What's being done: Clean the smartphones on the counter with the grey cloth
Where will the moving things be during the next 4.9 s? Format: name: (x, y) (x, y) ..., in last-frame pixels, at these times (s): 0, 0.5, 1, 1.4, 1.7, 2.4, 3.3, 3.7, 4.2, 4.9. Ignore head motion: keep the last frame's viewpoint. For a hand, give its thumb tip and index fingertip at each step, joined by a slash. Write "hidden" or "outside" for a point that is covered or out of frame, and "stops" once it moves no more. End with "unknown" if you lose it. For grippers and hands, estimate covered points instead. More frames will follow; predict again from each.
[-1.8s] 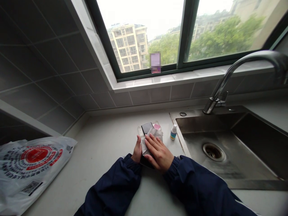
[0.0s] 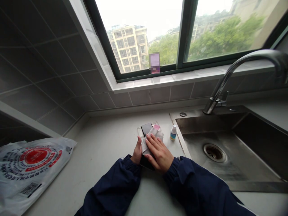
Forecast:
pale pink smartphone: (148, 155) (147, 155) (149, 154) (146, 153) (150, 145) (149, 155) stops
left hand: (140, 135)/(153, 133) (139, 136)/(153, 134) (140, 136)/(155, 133) (138, 135)/(154, 135) (137, 135)/(153, 142) (139, 135)/(155, 133) stops
right hand: (147, 154)/(145, 140) (147, 156)/(143, 141) (149, 150)/(148, 135) (146, 158)/(142, 146) (146, 161)/(140, 155) (149, 151)/(148, 137) (147, 156)/(143, 144) unknown

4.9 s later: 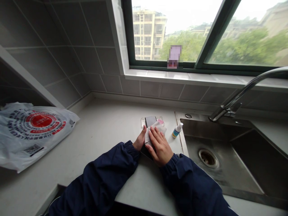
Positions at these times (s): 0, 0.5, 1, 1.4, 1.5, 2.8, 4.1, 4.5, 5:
pale pink smartphone: (149, 146) (149, 145) (148, 145) (148, 145) (148, 145) (151, 147) (149, 134) (150, 135) (150, 145)
grey cloth: (153, 133) (153, 134) (153, 133) (153, 133) (153, 133) (154, 133) (148, 137) (148, 137) (152, 132)
left hand: (146, 125)/(160, 126) (145, 125)/(158, 131) (145, 125)/(158, 130) (145, 125)/(158, 130) (146, 125)/(158, 130) (150, 127)/(161, 127) (139, 123)/(157, 129) (139, 123)/(158, 130) (148, 126)/(161, 126)

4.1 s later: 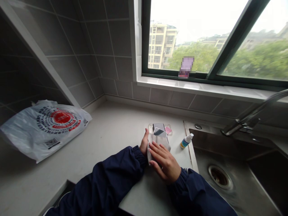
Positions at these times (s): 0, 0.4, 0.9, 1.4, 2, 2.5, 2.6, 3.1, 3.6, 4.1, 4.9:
pale pink smartphone: (157, 142) (158, 142) (158, 152) (154, 140) (152, 137) (156, 139) (157, 138) (156, 137) (157, 139) (161, 155) (155, 139)
grey cloth: (157, 144) (157, 144) (161, 140) (155, 143) (155, 144) (155, 145) (155, 143) (155, 143) (155, 144) (165, 139) (155, 145)
left hand: (148, 129)/(165, 138) (148, 129)/(166, 138) (157, 133)/(170, 134) (143, 127)/(161, 132) (140, 126)/(158, 131) (144, 128)/(163, 134) (145, 128)/(164, 135) (144, 127)/(162, 133) (146, 128)/(164, 135) (157, 135)/(168, 133) (144, 128)/(161, 137)
right hand: (152, 161)/(148, 149) (154, 159)/(148, 148) (159, 150)/(163, 135) (148, 165)/(145, 149) (157, 157)/(149, 149) (153, 155)/(149, 147) (153, 156)/(149, 147) (156, 154)/(150, 145) (154, 156)/(149, 146) (159, 150)/(164, 134) (152, 164)/(147, 153)

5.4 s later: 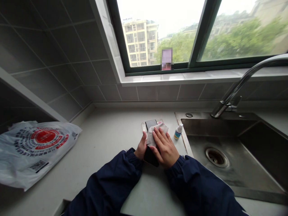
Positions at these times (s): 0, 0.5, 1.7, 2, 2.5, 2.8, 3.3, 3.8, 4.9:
pale pink smartphone: (153, 151) (153, 151) (151, 139) (154, 152) (151, 149) (148, 136) (145, 135) (148, 131) (140, 131)
grey cloth: (155, 134) (154, 136) (151, 138) (156, 134) (153, 134) (147, 140) (147, 141) (155, 135) (156, 147)
left hand: (145, 131)/(159, 128) (145, 130)/(161, 127) (140, 129)/(157, 132) (147, 133)/(160, 130) (144, 132)/(158, 131) (136, 128)/(154, 132) (133, 127)/(151, 127) (144, 129)/(147, 124) (130, 127)/(142, 124)
right hand: (152, 146)/(152, 132) (154, 144)/(154, 130) (148, 154)/(144, 142) (153, 146)/(155, 130) (150, 150)/(148, 136) (146, 159)/(141, 146) (149, 154)/(143, 145) (159, 144)/(155, 133) (160, 136)/(154, 136)

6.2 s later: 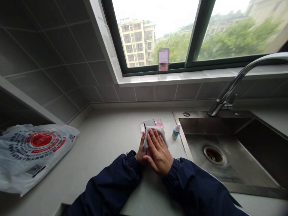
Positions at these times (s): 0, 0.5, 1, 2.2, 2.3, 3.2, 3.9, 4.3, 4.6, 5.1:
pale pink smartphone: (149, 149) (142, 136) (147, 140) (141, 137) (144, 139) (147, 142) (145, 139) (149, 146) (149, 152) (143, 138)
grey cloth: (153, 136) (145, 144) (149, 137) (148, 140) (150, 140) (149, 138) (145, 145) (150, 140) (152, 136) (147, 145)
left hand: (144, 132)/(155, 131) (133, 128)/(150, 131) (141, 130)/(155, 134) (132, 127)/(148, 128) (135, 128)/(150, 128) (140, 129)/(154, 130) (136, 129)/(152, 134) (142, 131)/(155, 133) (144, 133)/(156, 132) (134, 129)/(149, 132)
right hand: (145, 156)/(147, 136) (142, 165)/(138, 147) (143, 160)/(143, 140) (143, 159)/(142, 143) (144, 157)/(144, 140) (144, 158)/(143, 140) (142, 165)/(139, 145) (144, 158)/(144, 139) (146, 155)/(147, 136) (142, 162)/(140, 145)

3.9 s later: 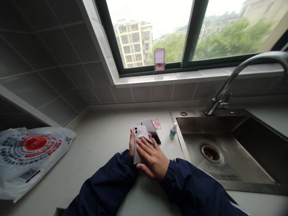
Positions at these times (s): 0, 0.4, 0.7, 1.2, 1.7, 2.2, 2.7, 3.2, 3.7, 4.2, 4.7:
pale pink smartphone: (141, 139) (145, 147) (146, 152) (140, 139) (137, 138) (138, 138) (137, 139) (140, 139) stops
grey cloth: (142, 145) (146, 141) (148, 136) (143, 145) (142, 143) (142, 144) stops
left hand: (133, 129)/(149, 134) (139, 132)/(152, 133) (141, 133)/(153, 132) (131, 129)/(146, 132) (127, 129)/(143, 130) (127, 130)/(144, 130) (127, 130)/(143, 130) (132, 130)/(148, 129) (131, 129)/(147, 132) stops
right hand: (139, 165)/(136, 146) (141, 158)/(140, 139) (143, 155)/(143, 137) (139, 163)/(137, 145) (142, 157)/(138, 146) (143, 156)/(137, 153) (143, 155)/(138, 152) (146, 157)/(138, 145) (145, 156)/(138, 148) (144, 155)/(137, 152) (145, 154)/(138, 149)

